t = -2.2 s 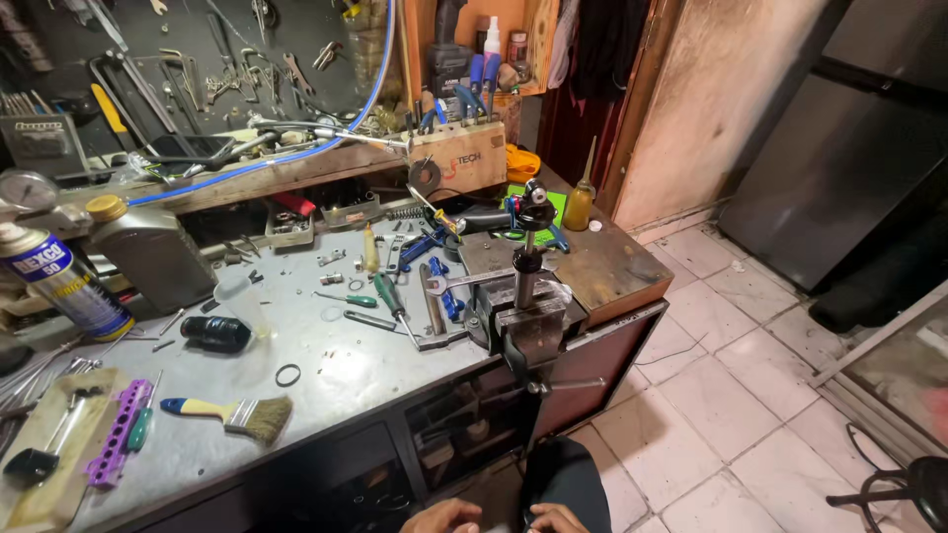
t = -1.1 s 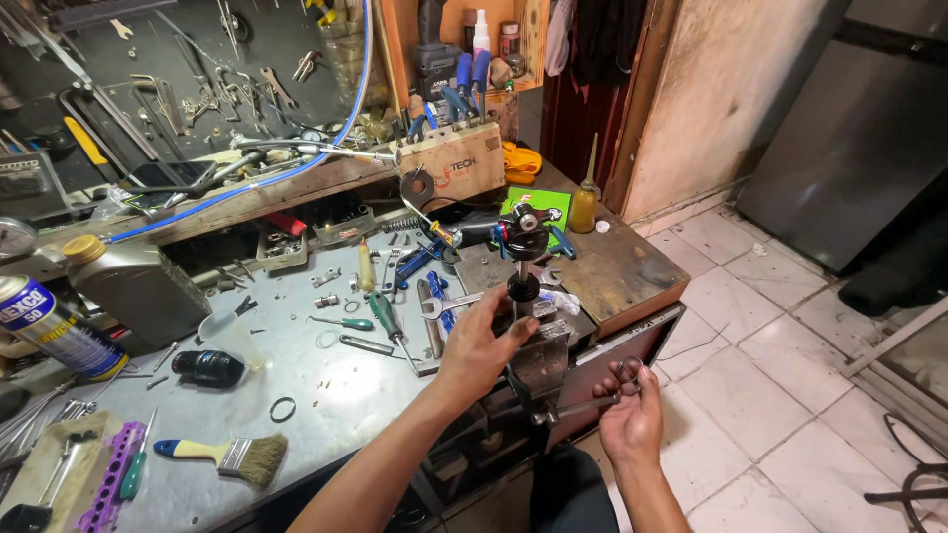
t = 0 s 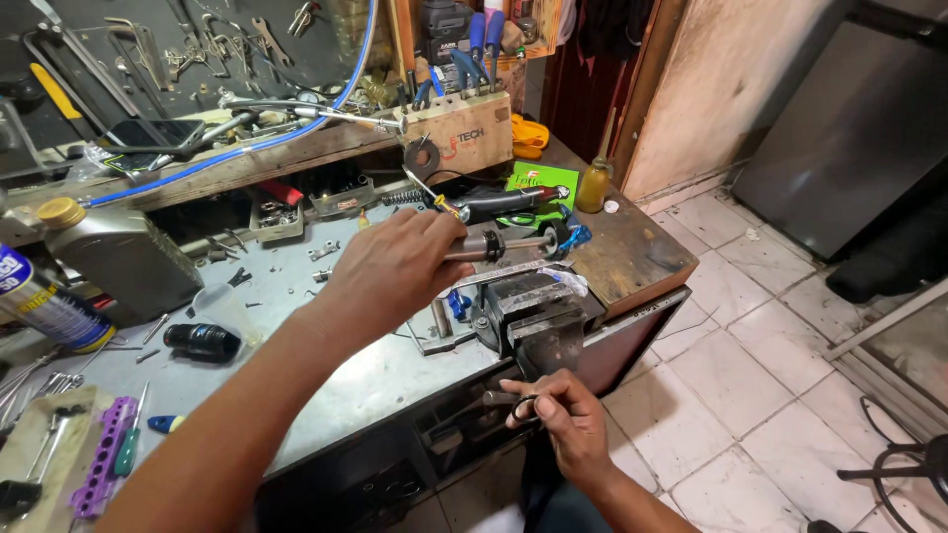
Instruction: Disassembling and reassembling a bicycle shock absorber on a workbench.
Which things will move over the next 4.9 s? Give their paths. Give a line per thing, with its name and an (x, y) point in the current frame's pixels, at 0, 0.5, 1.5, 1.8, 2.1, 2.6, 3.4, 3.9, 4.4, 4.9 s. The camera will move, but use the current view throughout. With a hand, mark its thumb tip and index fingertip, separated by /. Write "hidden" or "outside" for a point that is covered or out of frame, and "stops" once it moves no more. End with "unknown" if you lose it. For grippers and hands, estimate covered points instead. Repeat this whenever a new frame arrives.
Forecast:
bicycle shock absorber: (496, 246) (496, 261) (537, 258) (540, 255) (536, 258) (518, 249) (518, 252) (526, 265) (533, 276) (533, 278)
metal vise handle: (518, 398) (535, 416) (597, 395) (614, 377) (538, 398) (599, 395) (603, 396) (518, 433) (578, 386) (576, 415)
black rubber O-ring: (526, 407) hidden hidden (601, 427) hidden hidden hidden hidden hidden (593, 424)
left hand: (472, 273)/(454, 244) (487, 267)/(475, 239) (534, 238)/(561, 214) (548, 220)/(579, 184) (542, 228)/(571, 193) (526, 213)/(537, 174) (523, 217)/(540, 177) (532, 230)/(561, 191) (540, 240)/(574, 203) (540, 241)/(584, 184)
right hand: (542, 400)/(537, 412) (469, 449)/(473, 448) (560, 435)/(565, 433) (609, 421)/(610, 432) (517, 472)/(528, 478) (580, 440)/(603, 451) (576, 435)/(598, 449) (484, 499)/(501, 496) (555, 411)/(562, 408) (606, 419)/(596, 423)

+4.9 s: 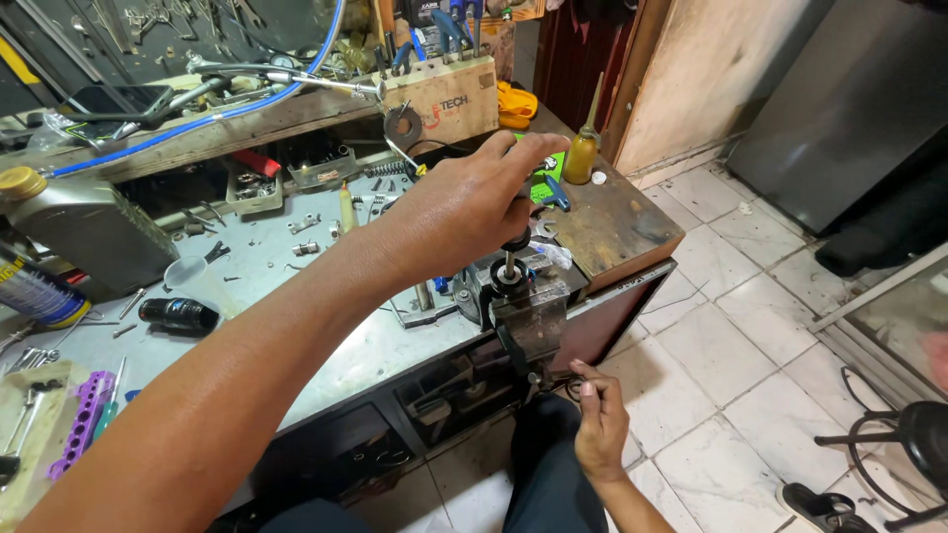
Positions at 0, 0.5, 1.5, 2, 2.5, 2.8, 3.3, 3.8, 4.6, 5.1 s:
bicycle shock absorber: (514, 243) (527, 206) stops
black rubber O-ring: (576, 389) (572, 390) (453, 369) (395, 358) (386, 343) stops
black rubber O-ring: (269, 354) (269, 354) (269, 354) (269, 354) (269, 354) (269, 354) (271, 349) (320, 264) stops
white plastic ring: hidden hidden hidden hidden (221, 412) (318, 480) (354, 497) (337, 498) (351, 482) (430, 487)
left hand: (518, 202)/(563, 140) (440, 381)/(409, 406) (308, 295)/(311, 301) (277, 285)/(276, 286) (201, 430)/(214, 424) (303, 492)/(309, 493) (344, 512)/(345, 506) (329, 511)/(330, 509) (338, 492)/(341, 498) (427, 483)/(431, 484)
right hand: (590, 385)/(580, 388) (590, 412)/(588, 417) (476, 492)/(479, 494) (378, 373)/(381, 366) (374, 360)/(371, 341) (343, 407)/(341, 400) (260, 360)/(253, 356) (241, 358)/(235, 345) (367, 469)/(374, 477) (430, 482)/(438, 486)

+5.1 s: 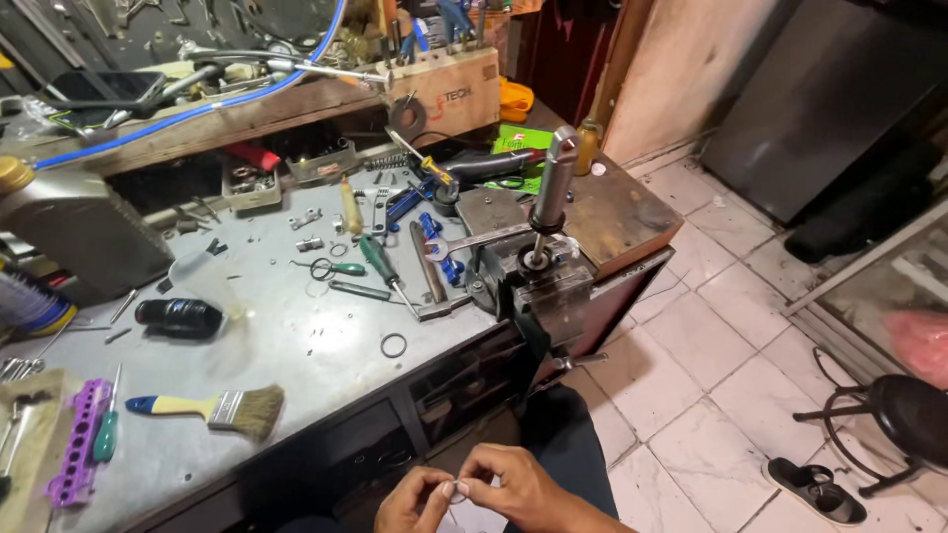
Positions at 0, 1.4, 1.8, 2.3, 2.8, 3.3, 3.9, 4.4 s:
white plastic ring: (455, 490) hidden hidden hidden (434, 474) (439, 482) (446, 468) (441, 464)
purple cloth: hidden (527, 394) (520, 459) outside (460, 504) (455, 518) stops
right hand: (457, 484)/(465, 488) (556, 403)/(552, 404) (499, 495)/(493, 483) (457, 491)/(487, 503) (487, 438)/(495, 468) (455, 463)/(470, 488) (457, 471)/(457, 477) (450, 475)/(454, 480)

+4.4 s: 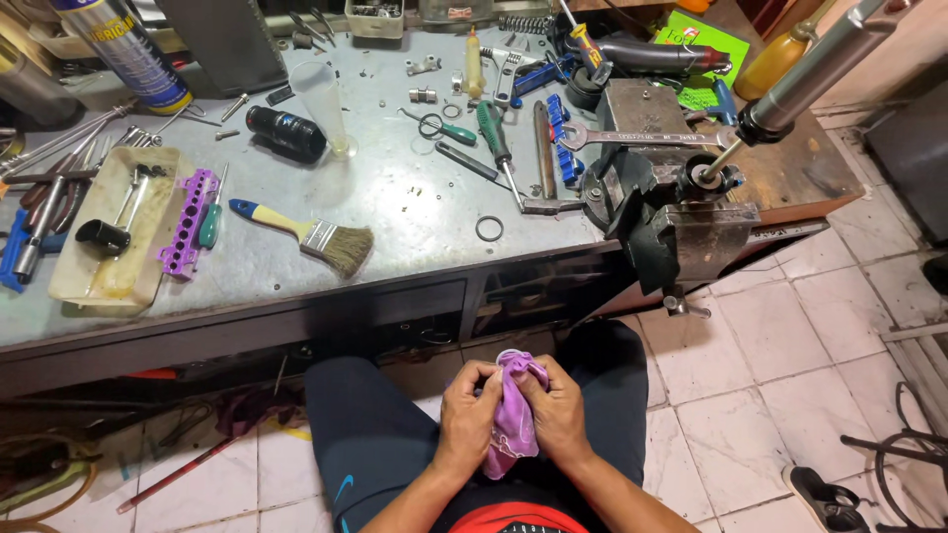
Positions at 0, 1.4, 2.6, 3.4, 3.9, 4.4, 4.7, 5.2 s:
white plastic ring: (508, 358) (641, 296) (761, 125) (743, 125) (752, 122) stops
purple cloth: (514, 410) (659, 452) stops
left hand: (500, 375)/(505, 381) (626, 294)/(621, 301) (750, 96)/(739, 130) (723, 118)/(712, 136) (734, 133)/(744, 92) (735, 110)/(760, 82) (743, 109)/(772, 74) (724, 112)/(756, 87)
right hand: (515, 371)/(514, 376) (662, 308)/(659, 316) (796, 104)/(802, 87) (780, 115)/(780, 101) (777, 130)/(775, 91) (785, 132)/(780, 80) (762, 140)/(789, 96) (799, 126)/(786, 96)

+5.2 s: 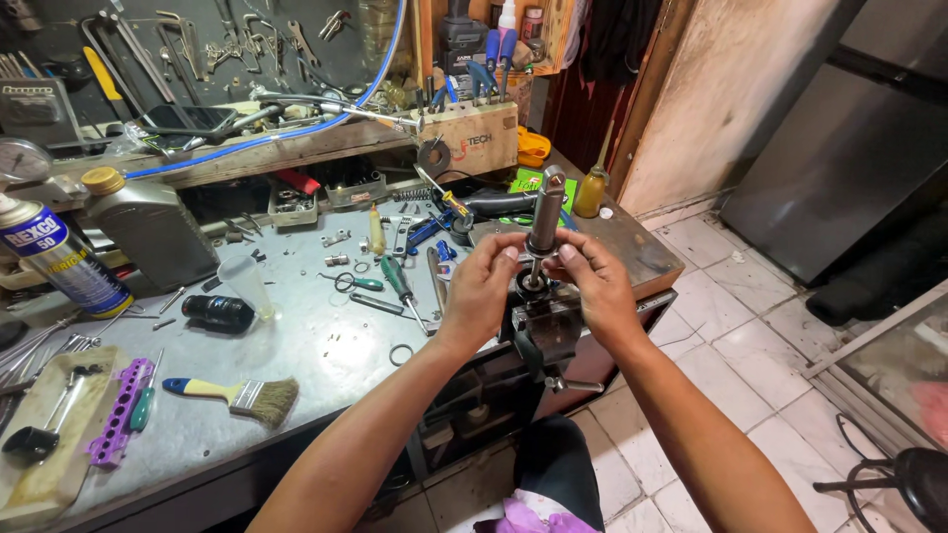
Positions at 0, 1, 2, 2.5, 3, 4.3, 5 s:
black rubber O-ring: (401, 355) (401, 355) (401, 355) (397, 351) hidden (550, 242) (543, 242)
purple cloth: (539, 517) (539, 517) (508, 532) hidden hidden hidden (540, 500)
left hand: (512, 248)/(526, 231) (517, 248)/(525, 223) outside (386, 378)/(396, 369) (458, 395)/(457, 391) (539, 227)/(541, 223) (538, 241)/(533, 223)
right hand: (564, 247)/(556, 230) (553, 253)/(553, 229) (527, 530)/(520, 502) unknown

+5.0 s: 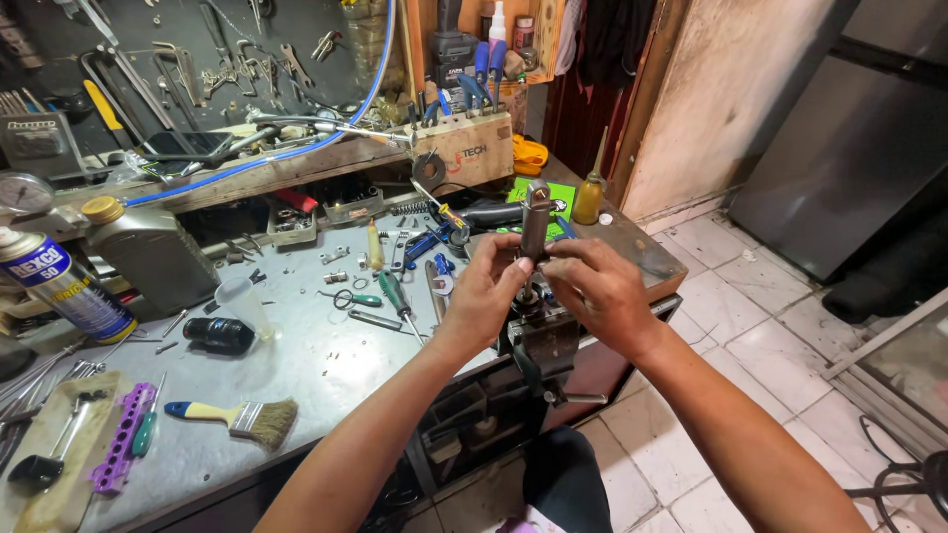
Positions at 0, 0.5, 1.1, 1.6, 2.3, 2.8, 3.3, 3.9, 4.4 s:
metal vise handle: (576, 398) (576, 398) (576, 398) (576, 398) (576, 398) (576, 398) (576, 398) (576, 398) (557, 411)
left hand: (527, 259)/(522, 240) (515, 253)/(524, 238) (512, 244)/(527, 231) (512, 263)/(519, 240) (523, 266)/(527, 237) (524, 268)/(527, 235) (506, 259)/(516, 229) (469, 369)/(471, 338) (465, 517)/(472, 507)
right hand: (550, 267)/(539, 269) (552, 261)/(546, 253) (555, 248)/(534, 240) (541, 265)/(544, 244) (557, 274)/(552, 252) (517, 189)/(503, 200) (538, 187)/(507, 185) (588, 394)/(581, 390) (549, 412)/(561, 421)

